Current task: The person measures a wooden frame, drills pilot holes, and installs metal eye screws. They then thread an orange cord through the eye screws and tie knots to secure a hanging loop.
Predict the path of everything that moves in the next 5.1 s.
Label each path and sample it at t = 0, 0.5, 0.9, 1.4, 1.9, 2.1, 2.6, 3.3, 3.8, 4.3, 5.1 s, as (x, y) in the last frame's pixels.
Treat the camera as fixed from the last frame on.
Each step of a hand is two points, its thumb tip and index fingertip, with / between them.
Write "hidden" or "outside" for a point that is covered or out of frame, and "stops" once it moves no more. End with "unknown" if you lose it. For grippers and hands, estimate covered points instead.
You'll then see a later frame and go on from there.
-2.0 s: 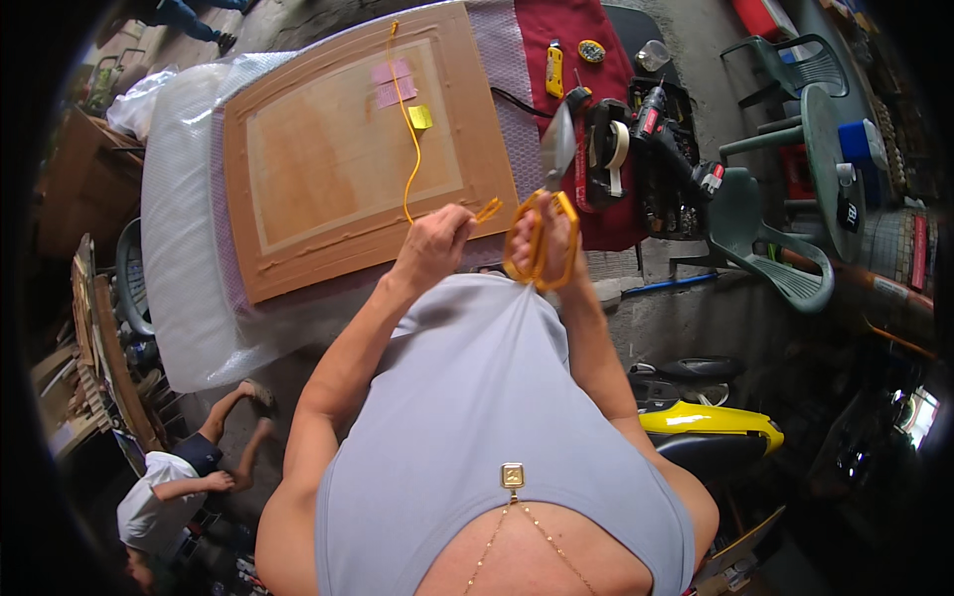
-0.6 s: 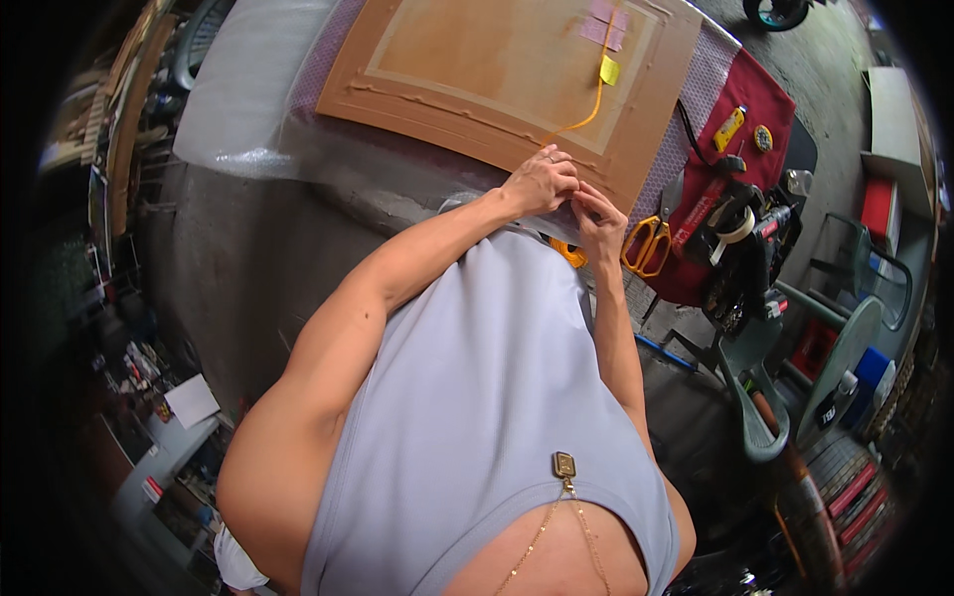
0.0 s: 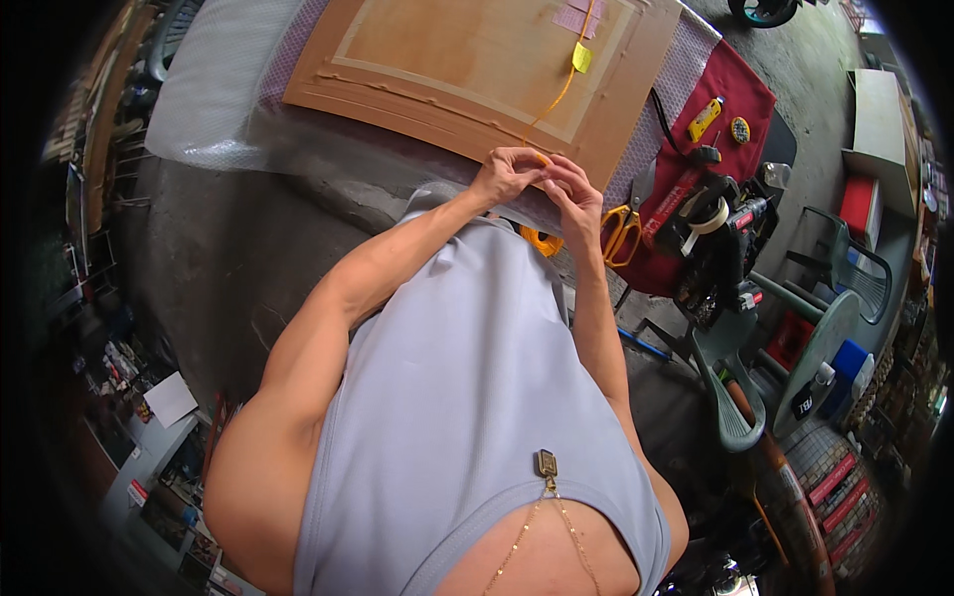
orange cord: (568, 83) (575, 97) (580, 112) (582, 97) (623, 90) (617, 85) (596, 98) (614, 80) (619, 79) (625, 84) (629, 90)
left hand: (543, 174)/(550, 170) (519, 176)/(515, 164) (520, 173)/(522, 161) (520, 169)/(522, 154) (520, 169)/(512, 161) (516, 167)/(514, 162) (515, 171)/(504, 170) (502, 164)/(502, 172) (508, 176)/(519, 175) (513, 179)/(512, 172) (519, 174)/(508, 109)
right hand: (547, 185)/(552, 164) (552, 195)/(550, 182) (557, 198)/(554, 193) (552, 180)/(548, 174) (534, 161)/(536, 159) (524, 169)/(534, 159) (517, 166)/(520, 158) (579, 118)/(579, 119) (620, 83)/(660, 66) (622, 87)/(665, 63) (629, 88)/(664, 61)

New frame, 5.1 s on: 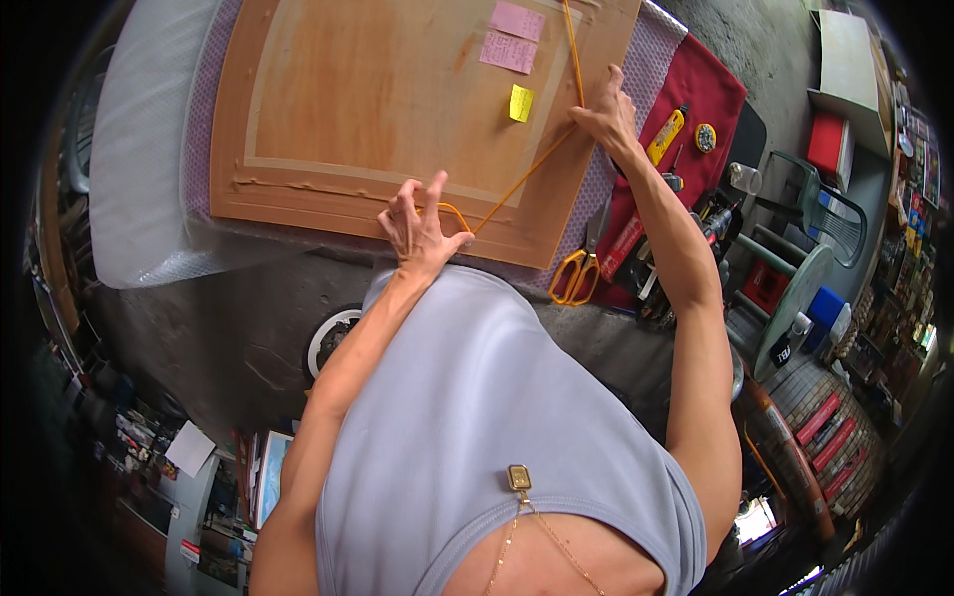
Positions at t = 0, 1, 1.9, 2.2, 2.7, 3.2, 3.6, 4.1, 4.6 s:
orange cord: (577, 122) (549, 137) (527, 143) (468, 117) stops
left hand: (468, 238)/(443, 178) (463, 216)/(462, 207) (467, 210)/(482, 210) (471, 215)/(475, 207) (466, 235)/(456, 219) (464, 229)/(460, 219) stops
right hand: (576, 110)/(616, 69) (471, 230)/(470, 221) (471, 231)/(476, 227) (469, 230)/(477, 227) (479, 228)/(482, 224) (509, 216)/(512, 209) (500, 220)/(498, 212) (471, 212)/(472, 202) (464, 229)/(465, 222)

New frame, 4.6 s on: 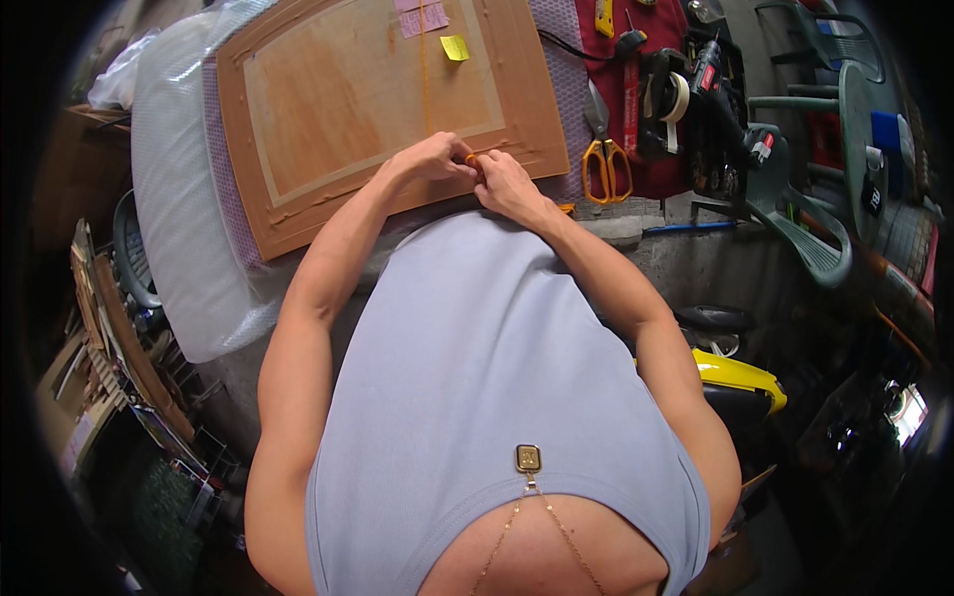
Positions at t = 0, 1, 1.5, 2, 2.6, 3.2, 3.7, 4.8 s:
left hand: (474, 176)/(469, 170) (485, 168)/(477, 162) (486, 166)/(478, 164) (470, 172)/(476, 170) (477, 174)/(480, 169) (476, 173)/(477, 168) (477, 172)/(472, 168) (474, 168)/(487, 161)
right hand: (478, 176)/(478, 172) (526, 178)/(511, 183) (515, 169)/(521, 154) (495, 166)/(499, 164) (496, 167)/(498, 166) (485, 174)/(487, 172) (485, 174)/(485, 169) (491, 168)/(511, 143)

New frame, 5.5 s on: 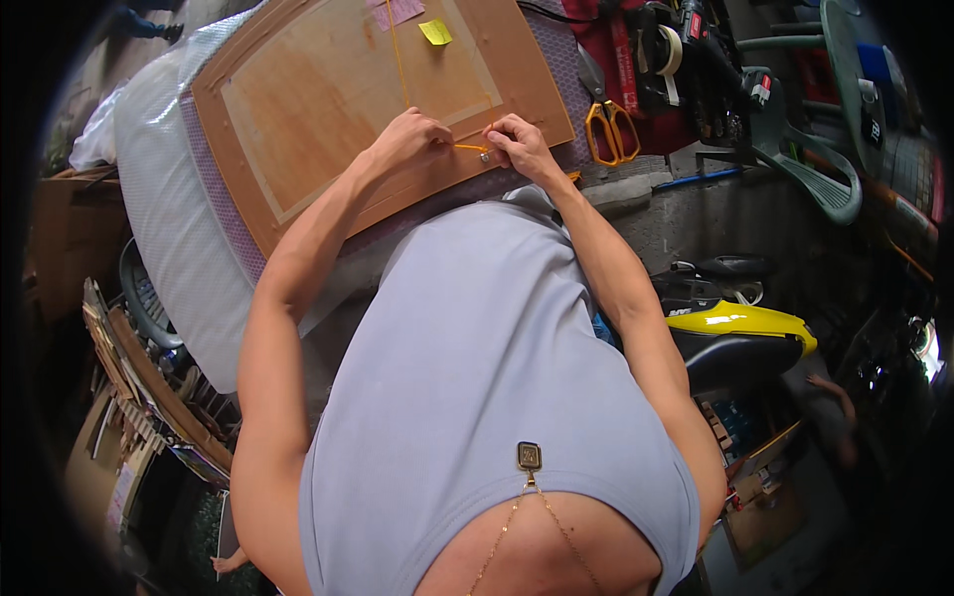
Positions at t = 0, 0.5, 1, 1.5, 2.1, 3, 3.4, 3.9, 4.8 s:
orange cord: (401, 69) (406, 59) (432, 39) (407, 37) (407, 38) (401, 37) (406, 40) (414, 30) (422, 37)
left hand: (446, 147)/(448, 143) (462, 143)/(451, 149) (468, 146)/(476, 142) (472, 144)/(477, 138) (475, 142)/(473, 139) (468, 135)/(469, 132) (470, 149)/(463, 145) (479, 121)/(475, 119) (464, 137)/(468, 136)
right hand: (487, 135)/(485, 136) (481, 145)/(482, 136) (486, 141)/(486, 131) (497, 120)/(492, 119) (484, 139)/(484, 136) (476, 133)/(472, 124) (477, 135)/(479, 130) (476, 134)/(476, 129) (603, 40)/(628, 57)

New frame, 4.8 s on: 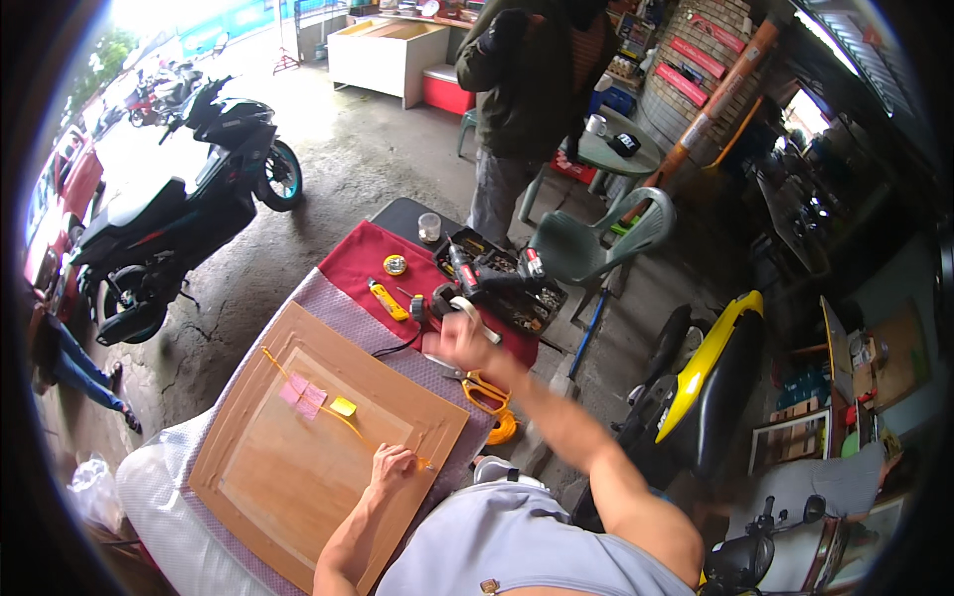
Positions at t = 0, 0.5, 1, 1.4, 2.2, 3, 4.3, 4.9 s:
right hand: (427, 352)/(448, 347) (506, 116)/(526, 131) (417, 466)/(414, 458) (414, 461)/(413, 456) (417, 437)/(415, 439) (416, 458)/(413, 456) (413, 460)/(410, 456) (414, 457)/(407, 449)

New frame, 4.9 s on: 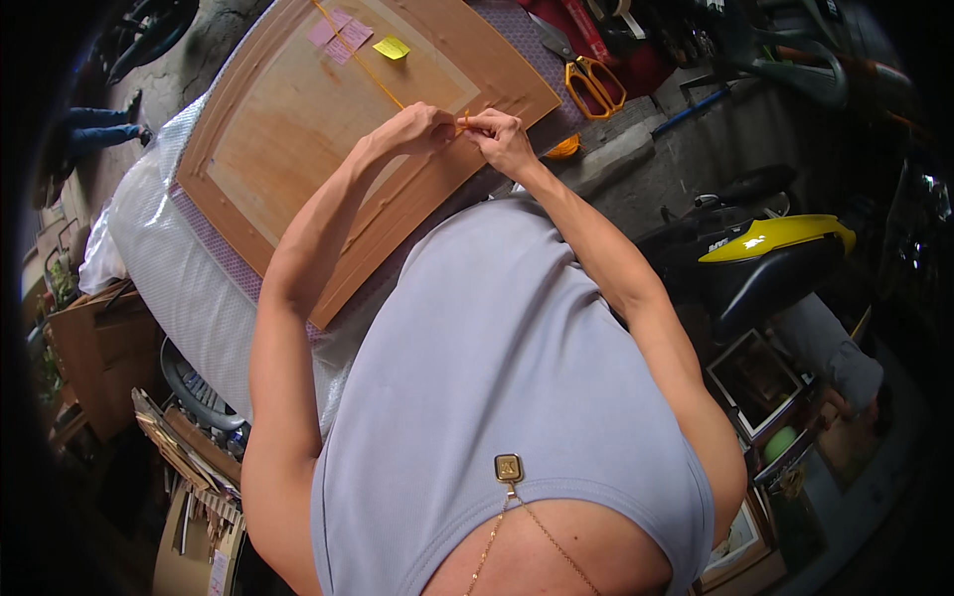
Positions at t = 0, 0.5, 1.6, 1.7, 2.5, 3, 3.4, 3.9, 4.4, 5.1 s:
orange cord: (373, 74) (373, 71) (374, 71) (370, 73) (352, 72) (376, 62) (378, 51) (360, 73) (353, 89) (367, 80)
strip of masking tape: hidden hidden hidden hidden hidden hidden hidden (622, 28) (626, 51) (436, 150)
left hand: (445, 136)/(445, 135) (453, 126)/(452, 126) (460, 123)/(462, 118) (460, 123)/(456, 119) (436, 130)/(437, 126) (442, 129)/(441, 114) (451, 116)/(456, 106) (447, 140)/(434, 138) (424, 143)/(417, 145) (425, 139)/(434, 132)
right hand: (467, 133)/(463, 120) (468, 128)/(468, 101) (471, 109)/(467, 110) (466, 113)/(465, 113) (452, 129)/(437, 125) (450, 127)/(449, 110) (456, 123)/(454, 122) (624, 27)/(619, 33) (626, 65)/(629, 70) (436, 135)/(429, 147)

